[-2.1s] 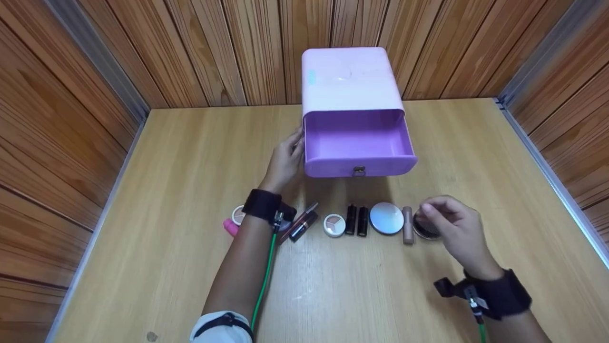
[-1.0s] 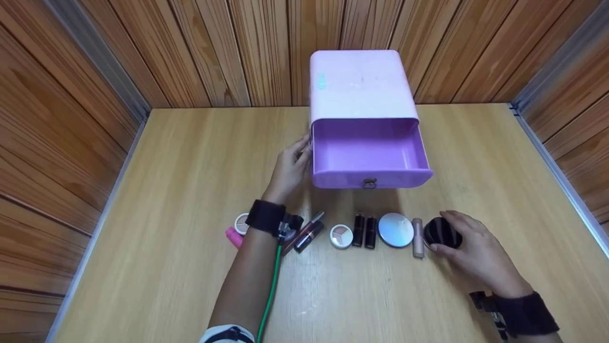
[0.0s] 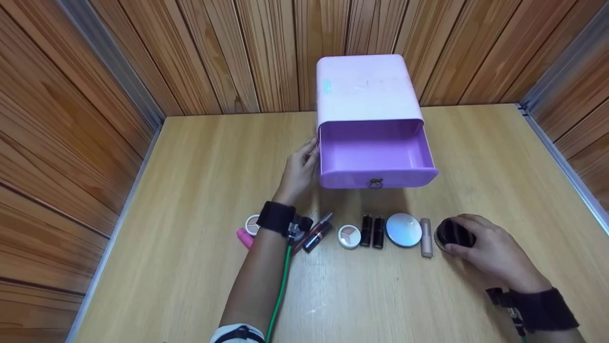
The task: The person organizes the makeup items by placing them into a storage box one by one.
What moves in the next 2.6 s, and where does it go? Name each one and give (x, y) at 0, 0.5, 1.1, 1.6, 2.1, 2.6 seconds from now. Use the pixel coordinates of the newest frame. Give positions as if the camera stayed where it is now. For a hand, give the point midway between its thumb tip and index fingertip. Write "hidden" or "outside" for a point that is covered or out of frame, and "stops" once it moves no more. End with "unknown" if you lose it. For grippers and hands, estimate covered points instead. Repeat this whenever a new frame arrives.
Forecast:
round powder jar with black lid: (455, 235) (466, 229) (478, 204) (480, 180) (470, 163) (451, 146)
right hand: (452, 231) (458, 228) (472, 205) (475, 182) (464, 164) (445, 145)

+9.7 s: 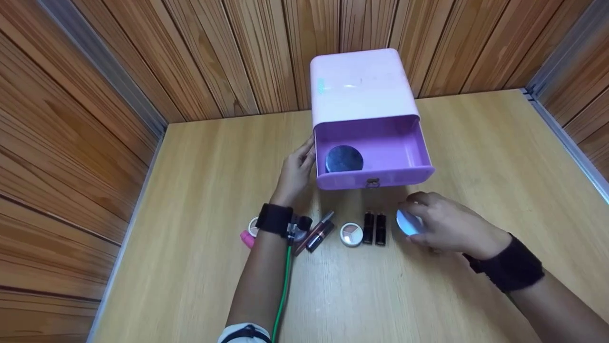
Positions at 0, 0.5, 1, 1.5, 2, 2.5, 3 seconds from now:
round iridescent compact: (412, 220) (418, 224) (427, 217) (429, 198) (420, 163) (399, 139) (393, 146)
right hand: (408, 223) (413, 226) (418, 219) (418, 197) (413, 164) (390, 139) (385, 147)

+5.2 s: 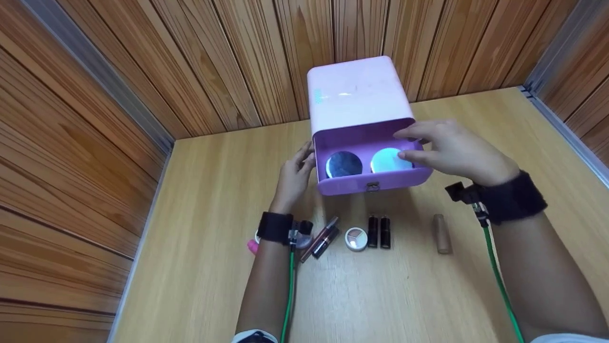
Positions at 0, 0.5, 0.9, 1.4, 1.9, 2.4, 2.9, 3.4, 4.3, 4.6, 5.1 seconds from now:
purple drawer with ring pull: (370, 159) (370, 159) (370, 159) (371, 159) (370, 155) (365, 145) (364, 139) stops
left hand: (316, 148) (304, 159) (311, 184) (328, 195) (328, 183) (321, 162) (321, 155) stops
right hand: (400, 148) (444, 137) (436, 173) (428, 183) (424, 167) (415, 148) (415, 142) (414, 135) (415, 136) (413, 136) (407, 138)

